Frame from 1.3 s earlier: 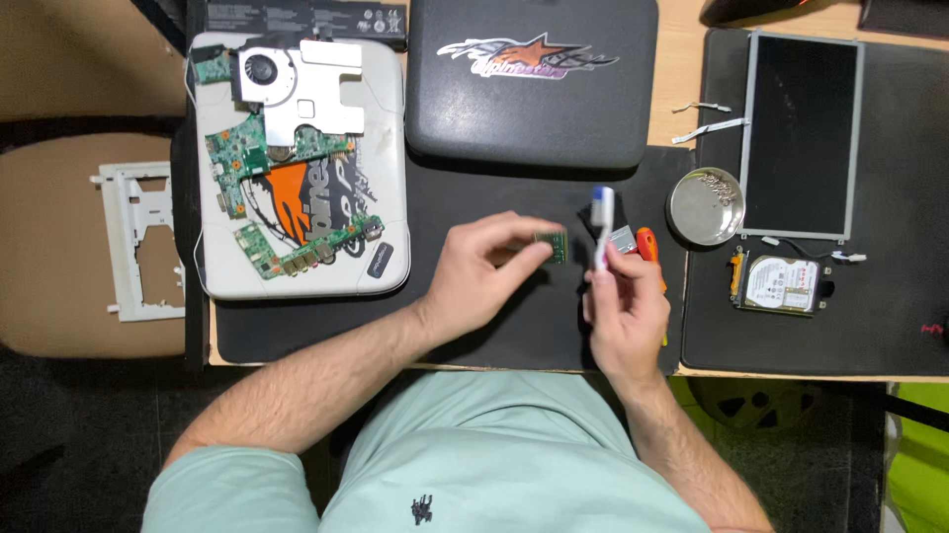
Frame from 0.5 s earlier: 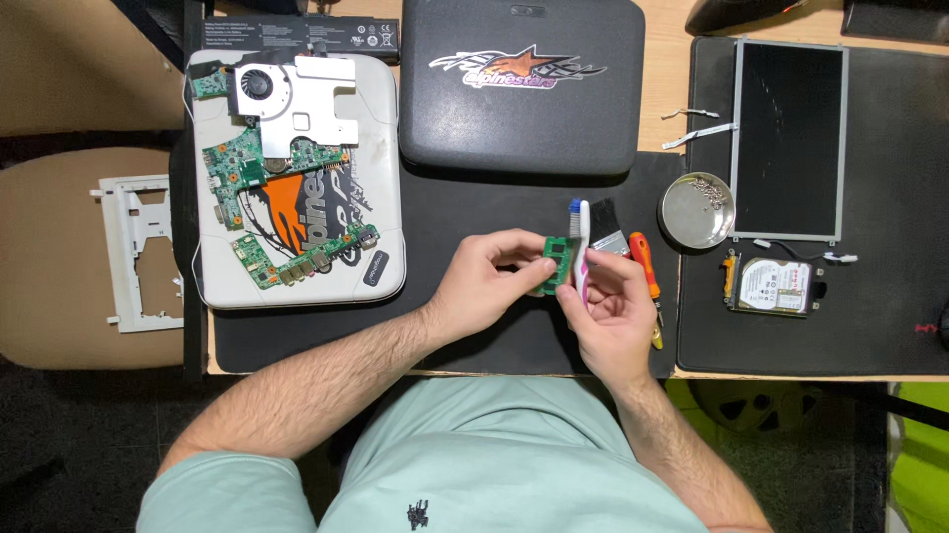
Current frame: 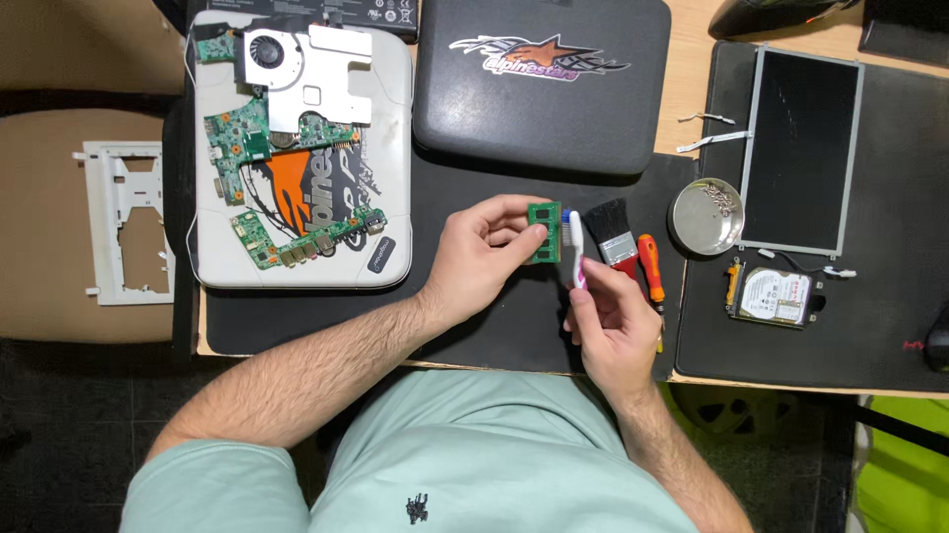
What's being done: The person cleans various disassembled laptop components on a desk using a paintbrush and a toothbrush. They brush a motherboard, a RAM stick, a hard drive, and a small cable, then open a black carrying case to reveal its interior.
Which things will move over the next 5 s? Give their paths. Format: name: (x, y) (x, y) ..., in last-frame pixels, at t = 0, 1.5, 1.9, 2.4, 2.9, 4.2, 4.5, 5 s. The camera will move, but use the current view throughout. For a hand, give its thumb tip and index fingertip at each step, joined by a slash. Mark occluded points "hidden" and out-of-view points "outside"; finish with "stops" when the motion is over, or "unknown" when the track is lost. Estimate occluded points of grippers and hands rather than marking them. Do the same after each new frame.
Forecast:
green RAM stick: (544, 232) (543, 231) (543, 231) (547, 238) (544, 230) (544, 235) (531, 217) (545, 235)
left hand: (540, 229)/(545, 205) (537, 225)/(541, 198) (539, 228)/(542, 202) (543, 231)/(546, 203) (540, 228)/(543, 201) (539, 229)/(542, 204) (526, 215)/(529, 191) (540, 232)/(543, 208)
right hand: (578, 290)/(588, 262) (570, 277)/(568, 275) (572, 278)/(569, 276) (572, 277)/(570, 273) (571, 276)/(569, 273) (570, 281)/(571, 274) (571, 281)/(571, 275) (580, 278)/(581, 268)

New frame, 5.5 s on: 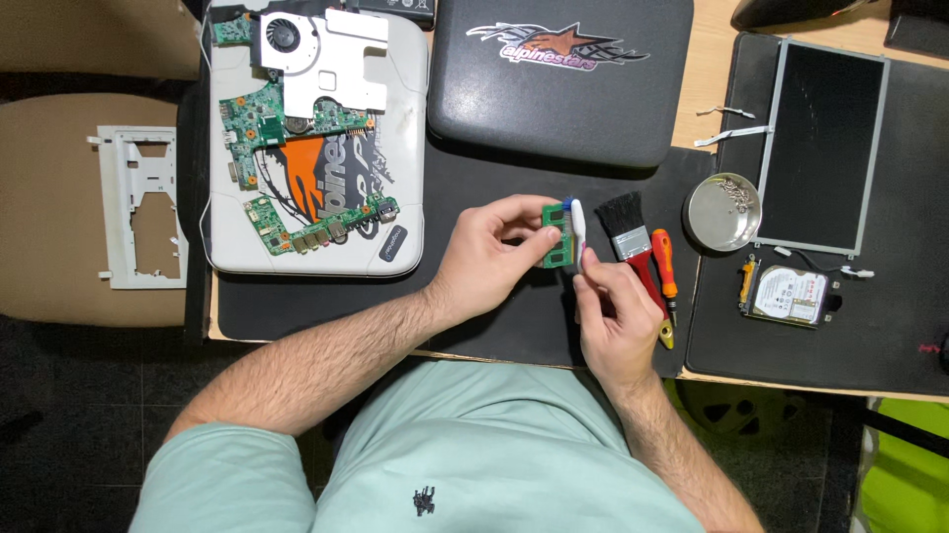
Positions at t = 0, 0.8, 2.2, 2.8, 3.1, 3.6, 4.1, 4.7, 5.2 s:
white and pink toothbrush: (580, 258) (584, 256) (581, 289) (847, 324) (809, 305) (778, 297) (637, 261) (587, 245) (591, 242)
green RAM stick: (558, 235) (551, 229) hidden (336, 177) stops
small wireless card with white label: (805, 309) (805, 309) hidden hidden hidden hidden (570, 237) (563, 193) (560, 192)
left hand: (553, 225)/(557, 197) (552, 226)/(555, 201) (393, 179)/(399, 166) (627, 298)/(587, 294) (623, 295)/(580, 289) (633, 315)/(627, 290) (587, 247)/(585, 237) (559, 202)/(564, 187) (556, 196)/(562, 185)
right hand: (579, 272)/(579, 267) (584, 274)/(584, 269) (571, 304)/(586, 272) (818, 328)/(848, 315) (801, 331)/(816, 303) (705, 298)/(726, 295) (625, 271)/(595, 253) (587, 267)/(599, 235) (585, 268)/(599, 234)

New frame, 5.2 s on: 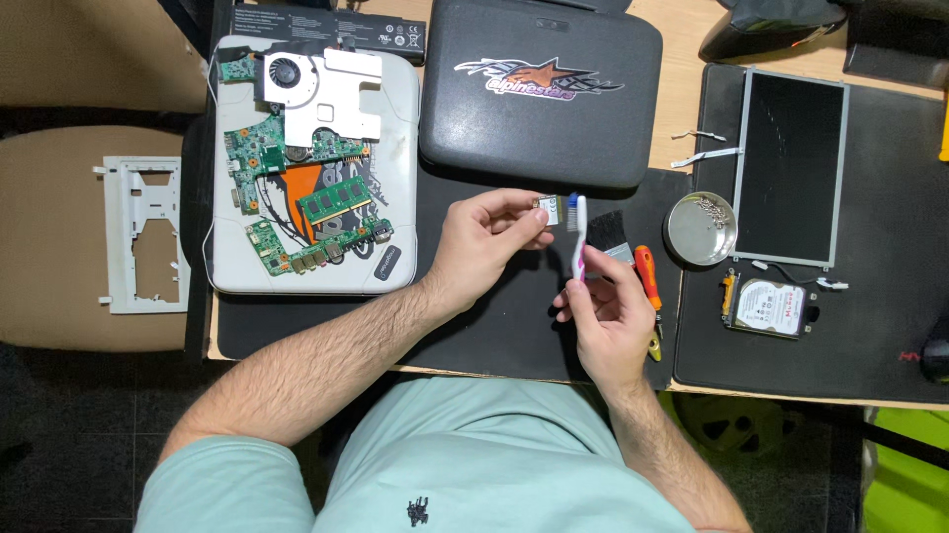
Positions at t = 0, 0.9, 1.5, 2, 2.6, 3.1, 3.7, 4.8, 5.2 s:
white and pink toothbrush: (578, 258) (569, 264) (567, 265) (568, 263) (571, 264) (585, 260) (570, 269) (621, 261) (594, 263)
small wireless card with white label: (547, 210) (550, 228) (545, 225) (551, 229) (550, 222) (562, 229) (551, 228) (593, 277) (554, 235)
left hand: (544, 214)/(549, 204) (548, 227)/(552, 218) (544, 225)/(549, 214) (547, 225)/(552, 213) (546, 223)/(550, 212) (558, 232)/(563, 221) (550, 227)/(554, 218) (577, 283)/(603, 260) (551, 233)/(560, 222)
right hand: (573, 282)/(586, 249) (575, 282)/(576, 263) (571, 281)/(571, 265) (573, 279)/(572, 263) (574, 280)/(574, 265) (583, 279)/(583, 262) (575, 284)/(576, 270) (597, 286)/(629, 261) (592, 282)/(604, 261)

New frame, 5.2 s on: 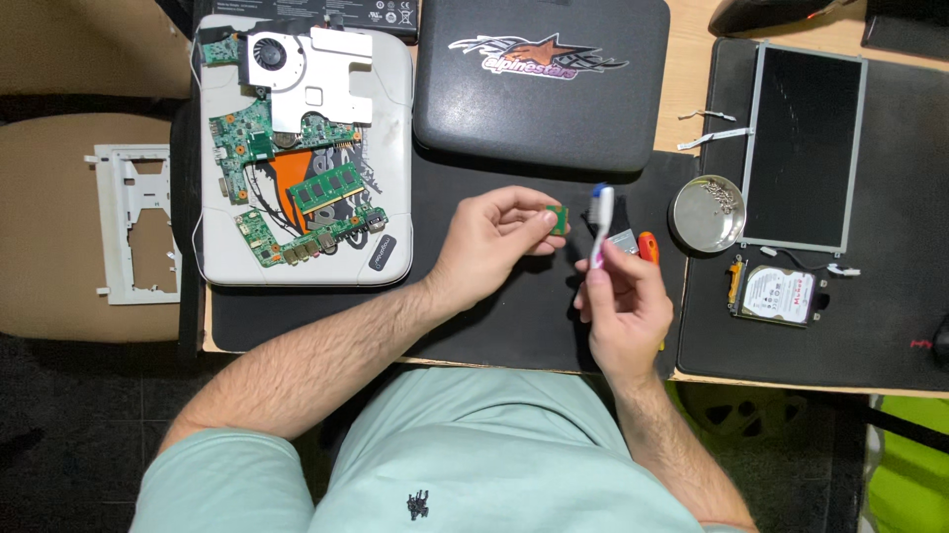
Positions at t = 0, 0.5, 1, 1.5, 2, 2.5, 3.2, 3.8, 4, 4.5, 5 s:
white and pink toothbrush: (598, 249) (574, 251) (574, 254) (573, 253) (568, 250) (571, 249) (568, 249) (568, 245) (569, 247) (570, 249) (578, 244)
small wireless card with white label: (556, 221) (549, 205) (550, 207) (547, 204) (543, 202) (540, 197) (540, 198) (548, 209) (541, 201) (544, 208) (535, 217)
left hand: (552, 218)/(562, 206) (550, 206)/(555, 191) (552, 207)/(558, 197) (551, 208)/(556, 195) (545, 207)/(550, 192) (543, 201)/(548, 188) (545, 208)/(551, 192) (549, 211)/(553, 195) (543, 204)/(548, 189) (548, 210)/(552, 197) (524, 216)/(537, 200)
right hand: (595, 269)/(608, 247) (577, 270)/(577, 251) (577, 271)/(578, 254) (574, 270)/(574, 253) (572, 266)/(570, 255) (573, 267)/(571, 256) (573, 266)/(570, 257) (572, 263)/(568, 252) (575, 262)/(572, 251) (575, 262)/(572, 251) (580, 266)/(582, 246)

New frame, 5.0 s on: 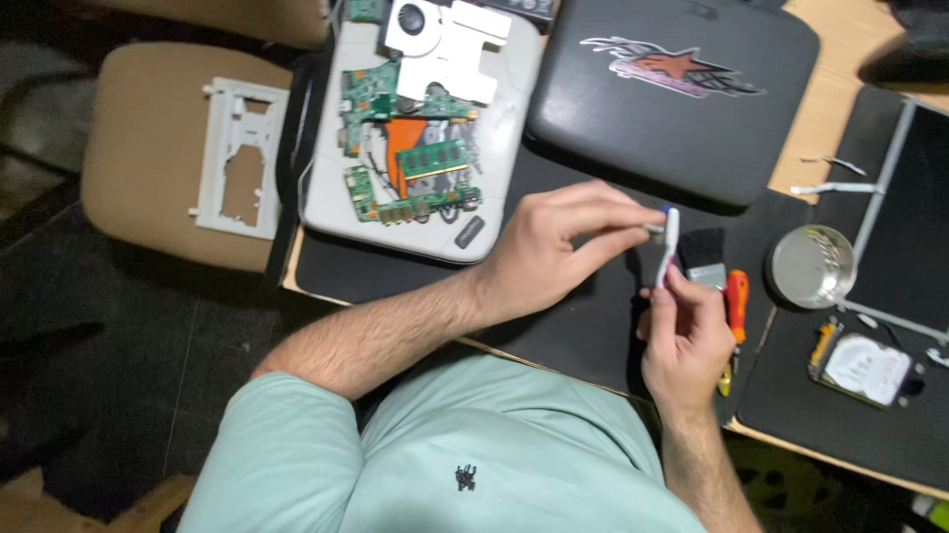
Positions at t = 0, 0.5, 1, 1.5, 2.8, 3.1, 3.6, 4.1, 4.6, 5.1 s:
white and pink toothbrush: (664, 266) (653, 273) (650, 279) (687, 334) (796, 397) (796, 397) (796, 397) (779, 378) (766, 370) (740, 327)
small wireless card with white label: (652, 228) (547, 188) (461, 156) (391, 129) stops
laptop hard drive: (863, 367) (863, 367) (863, 367) (863, 367) (895, 379) (836, 385) (675, 304) (633, 291) (635, 295) (638, 280)
left hand: (640, 225)/(660, 211) (410, 122)/(404, 127) (404, 141)/(402, 133) (643, 327)/(605, 328) (793, 411)/(806, 378) (830, 432)/(888, 328) (696, 318)/(665, 292) (646, 302)/(627, 284) (637, 293)/(663, 305) (624, 306)/(667, 279)
right hand: (663, 289)/(670, 270) (653, 293)/(662, 277) (650, 298)/(660, 281) (699, 342)/(704, 323) (857, 399)/(924, 357) (774, 405)/(858, 359) (708, 335)/(700, 312) (766, 373)/(780, 353) (760, 374)/(768, 357) (726, 331)/(726, 309)

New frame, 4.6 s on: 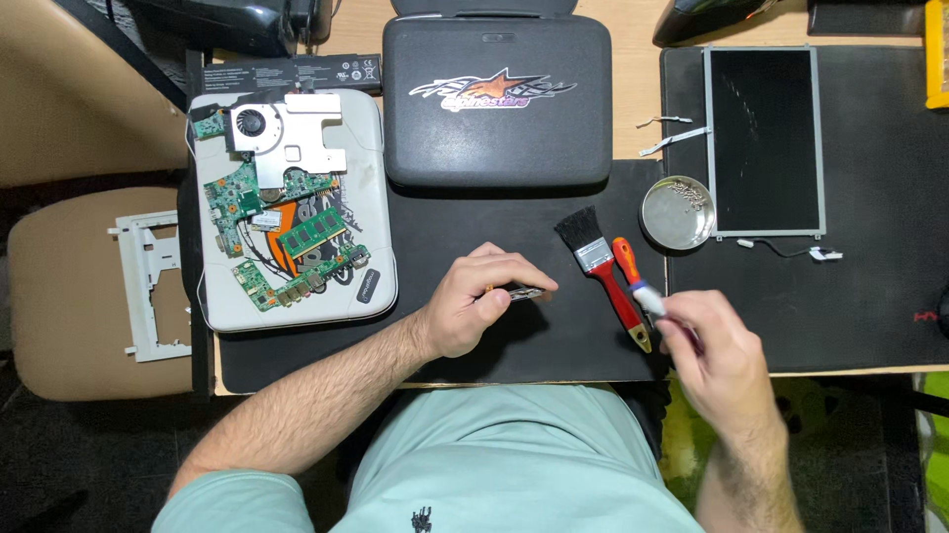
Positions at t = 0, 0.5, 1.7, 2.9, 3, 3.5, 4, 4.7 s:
white and pink toothbrush: (667, 317) (615, 290) (551, 218) (548, 226) (554, 224) (549, 227) (550, 227) (557, 221)
laptop hard drive: (519, 293) (518, 279) (500, 265) stops
left hand: (511, 292)/(550, 292) (500, 308)/(549, 268) (458, 226)/(542, 263) (470, 225)/(539, 261) (469, 225)/(539, 264) (472, 222)/(538, 264) (472, 220)/(542, 244) (467, 225)/(539, 255)
right hand: (666, 322)/(664, 304) (610, 297)/(599, 277) (573, 221)/(558, 218) (559, 222)/(554, 225) stops

